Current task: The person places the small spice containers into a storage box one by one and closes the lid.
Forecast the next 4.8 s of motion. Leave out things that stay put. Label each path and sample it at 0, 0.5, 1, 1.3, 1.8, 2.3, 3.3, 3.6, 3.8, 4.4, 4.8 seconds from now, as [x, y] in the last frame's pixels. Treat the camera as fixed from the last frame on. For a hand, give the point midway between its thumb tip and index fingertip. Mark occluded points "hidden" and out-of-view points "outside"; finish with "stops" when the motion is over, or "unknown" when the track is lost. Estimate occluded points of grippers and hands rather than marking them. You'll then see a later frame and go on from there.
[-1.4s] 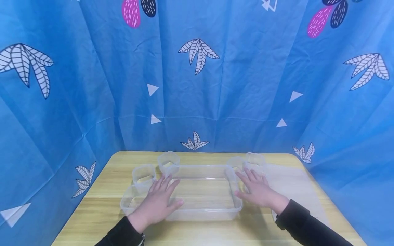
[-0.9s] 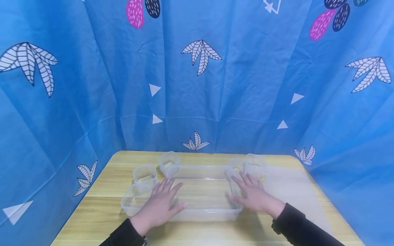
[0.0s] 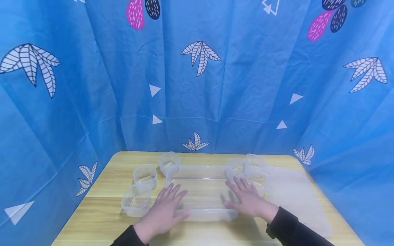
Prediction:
left hand: [184, 201] [186, 208] [185, 211] [185, 212] [184, 213] [184, 213] [183, 214] [183, 213] [183, 213] [175, 206] [165, 199]

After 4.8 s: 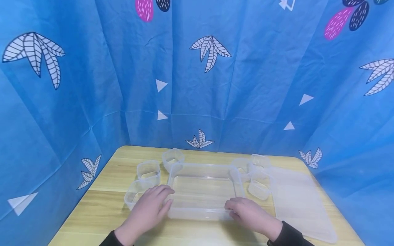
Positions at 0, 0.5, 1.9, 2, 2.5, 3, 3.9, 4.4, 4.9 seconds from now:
small clear plastic spice container: [137, 195] [137, 195] [137, 195] [137, 195] [140, 196] [139, 197] [145, 189] [153, 177] [166, 169]
left hand: [169, 197] [153, 193] [142, 204] [142, 204] [142, 206] [143, 203] [146, 193] [154, 184] [166, 175]

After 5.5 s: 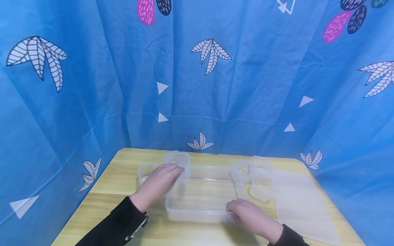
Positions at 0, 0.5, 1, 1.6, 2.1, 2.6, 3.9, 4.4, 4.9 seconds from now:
small clear plastic spice container: [178, 169] [183, 172] [186, 176] [185, 181] stops
left hand: [177, 174] [181, 177] [183, 180] [183, 185] [183, 188] [183, 189] [185, 186] stops

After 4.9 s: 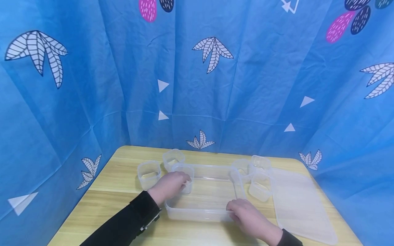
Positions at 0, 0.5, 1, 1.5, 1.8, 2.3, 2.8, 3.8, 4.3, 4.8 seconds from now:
left hand: [183, 184] [182, 180] [174, 174] [163, 172] [157, 173] [153, 174] [151, 176] [149, 180] [151, 178] [150, 176]

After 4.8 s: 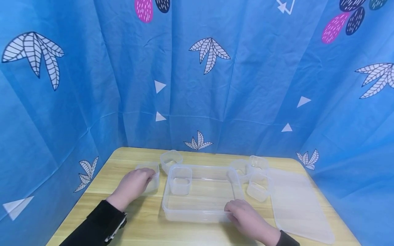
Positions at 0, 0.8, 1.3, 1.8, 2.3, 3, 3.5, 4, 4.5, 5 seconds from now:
small clear plastic spice container: [148, 178] [156, 171] [165, 169] [174, 170] [182, 170] [190, 169] [195, 169] [201, 172] [202, 175] [202, 178]
left hand: [148, 177] [158, 173] [166, 172] [175, 173] [183, 172] [191, 171] [197, 171] [203, 173] [203, 177] [203, 177]

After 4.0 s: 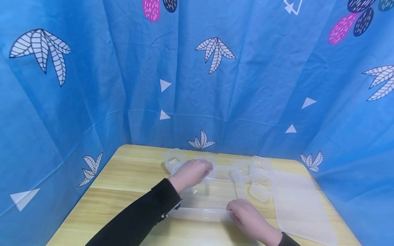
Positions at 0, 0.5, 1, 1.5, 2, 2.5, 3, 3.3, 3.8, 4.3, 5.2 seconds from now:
small clear plastic spice container: [204, 171] [206, 174] [206, 177] stops
left hand: [206, 172] [206, 176] [206, 176] [206, 179] [204, 183] [202, 186] [202, 185] [203, 186] [202, 186] [203, 186] [203, 176]

